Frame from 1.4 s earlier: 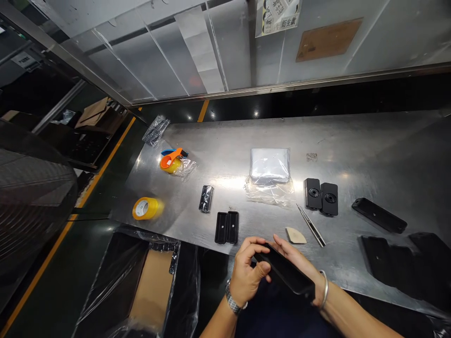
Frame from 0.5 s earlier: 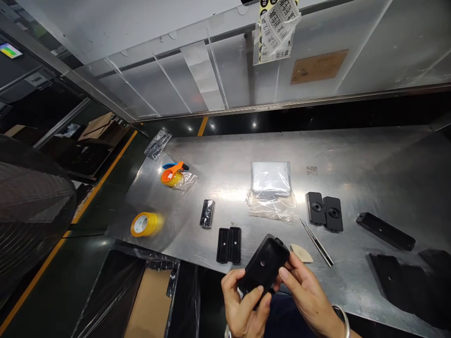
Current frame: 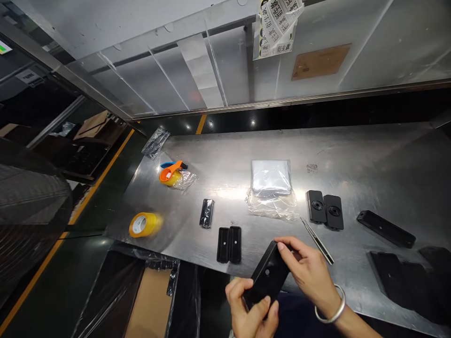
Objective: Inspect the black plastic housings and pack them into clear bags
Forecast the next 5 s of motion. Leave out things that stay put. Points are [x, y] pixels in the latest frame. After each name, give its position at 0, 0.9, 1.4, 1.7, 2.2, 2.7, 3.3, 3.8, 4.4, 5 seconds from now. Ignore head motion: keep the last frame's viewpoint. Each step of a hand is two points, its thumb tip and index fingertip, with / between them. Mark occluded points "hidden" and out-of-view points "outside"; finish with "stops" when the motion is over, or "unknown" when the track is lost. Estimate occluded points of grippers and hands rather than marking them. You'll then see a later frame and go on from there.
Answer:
black plastic housing: [267, 275] [267, 277] [268, 278] [270, 280] [271, 279] [269, 277] [281, 273] [277, 266] stops
left hand: [265, 297]/[271, 301] [267, 302]/[273, 310] [271, 304]/[279, 313] [273, 307]/[281, 315] [275, 308]/[283, 315] [273, 305]/[277, 312] [262, 282]/[259, 268] [257, 257]/[259, 244] [257, 225]/[258, 214] [263, 208]/[263, 197]
right hand: [278, 244]/[273, 242] [288, 256]/[273, 244] [293, 256]/[277, 243] [294, 259]/[280, 246] [290, 263]/[282, 242] [294, 252]/[280, 244] [289, 262]/[283, 257] [286, 262]/[281, 255] [276, 220]/[275, 216] [276, 212]/[278, 213]

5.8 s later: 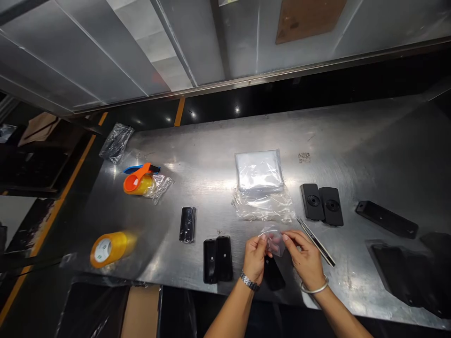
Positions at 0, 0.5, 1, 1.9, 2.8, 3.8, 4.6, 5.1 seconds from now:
black plastic housing: [272, 272] [272, 272] [272, 272] [272, 272] [279, 281] [272, 267] [269, 269] [266, 268]
clear plastic bag: [273, 242] [277, 253] [298, 265] [266, 237] [266, 242] [264, 238] stops
left hand: [266, 234]/[275, 236] [265, 238]/[273, 235] [288, 259]/[282, 248] [262, 246]/[267, 242] [264, 249]/[266, 248] [260, 247]/[262, 246] [257, 242]/[258, 248] [259, 242]/[263, 252]
right hand: [285, 235]/[280, 233] [294, 280]/[285, 280] [308, 263]/[306, 270] [273, 252]/[266, 251] [294, 299]/[288, 289] [283, 282]/[283, 274] [278, 279]/[278, 276] [278, 283]/[274, 279]

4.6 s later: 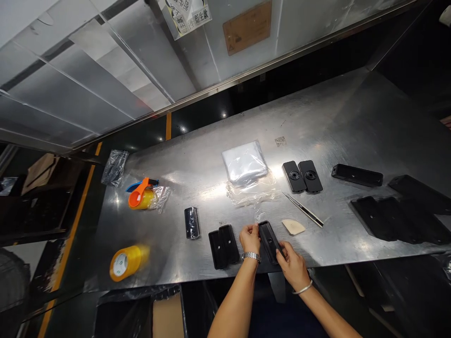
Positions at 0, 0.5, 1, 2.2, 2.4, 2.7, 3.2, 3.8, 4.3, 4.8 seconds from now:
black plastic housing: [271, 244] [267, 243] [267, 248] [280, 308] [280, 311] [281, 315] [283, 327] [279, 332] [278, 318] [272, 318]
clear plastic bag: [260, 218] [258, 216] [259, 215] [278, 261] [278, 262] [279, 263] [284, 280] [283, 282] [275, 283] [269, 305]
left hand: [255, 222]/[257, 227] [254, 220]/[259, 228] [254, 226]/[258, 230] [268, 277]/[279, 270] [268, 280]/[281, 275] [268, 285]/[280, 276] [267, 295]/[278, 288] [261, 298]/[274, 294] [261, 308]/[268, 313] outside
right hand: [276, 247]/[277, 246] [275, 249]/[273, 248] [277, 252]/[275, 248] [295, 276]/[294, 283] unknown

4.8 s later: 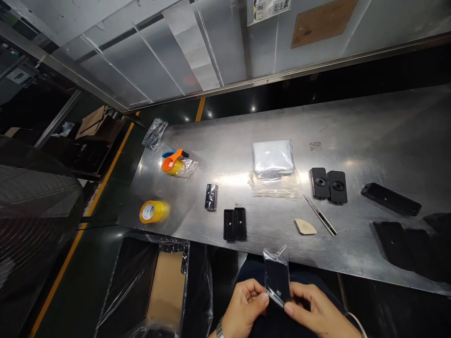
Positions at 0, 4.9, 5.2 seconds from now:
left hand: [269, 293]/[266, 301] [324, 223]/[329, 217] [264, 186]/[267, 180]
right hand: [282, 304]/[287, 312] [278, 199]/[276, 194] [271, 189]/[270, 185]

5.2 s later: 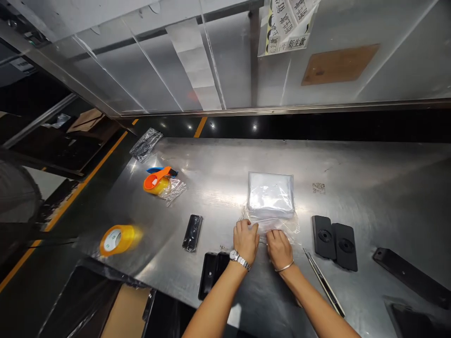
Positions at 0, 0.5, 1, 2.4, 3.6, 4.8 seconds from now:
clear plastic bag: [269, 228] [267, 229] [273, 253] [354, 319] [345, 287] [336, 276]
black plastic housing: [405, 322] [405, 322] [405, 322] [405, 322] [405, 322] outside
left hand: [256, 232]/[260, 225] [256, 238]/[260, 238] [269, 241]/[272, 246] [368, 311]/[363, 320] [334, 301]/[333, 285] [330, 290]/[330, 290]
right hand: [264, 235]/[264, 229] [266, 236]/[267, 237] [281, 252]/[274, 256] [368, 316]/[368, 327] [358, 311]/[352, 319] outside

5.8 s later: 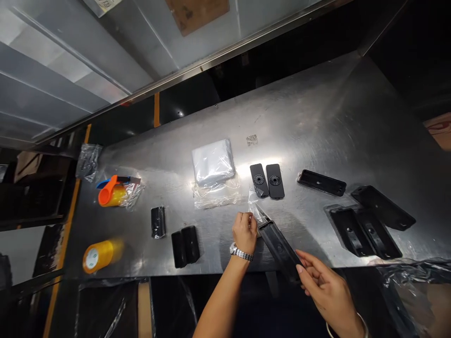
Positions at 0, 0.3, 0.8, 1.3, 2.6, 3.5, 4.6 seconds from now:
clear plastic bag: [255, 207] [256, 211] [256, 204] [254, 204] hidden [249, 244] [242, 269]
black plastic housing: [281, 252] [277, 246] [276, 238] [268, 234] hidden [245, 297] [231, 318]
right hand: [299, 266]/[295, 252] [291, 260]/[288, 252] [286, 250]/[285, 243] [279, 245]/[278, 239] [279, 246]/[277, 243] [259, 255]/[267, 267] [255, 298]/[254, 309]

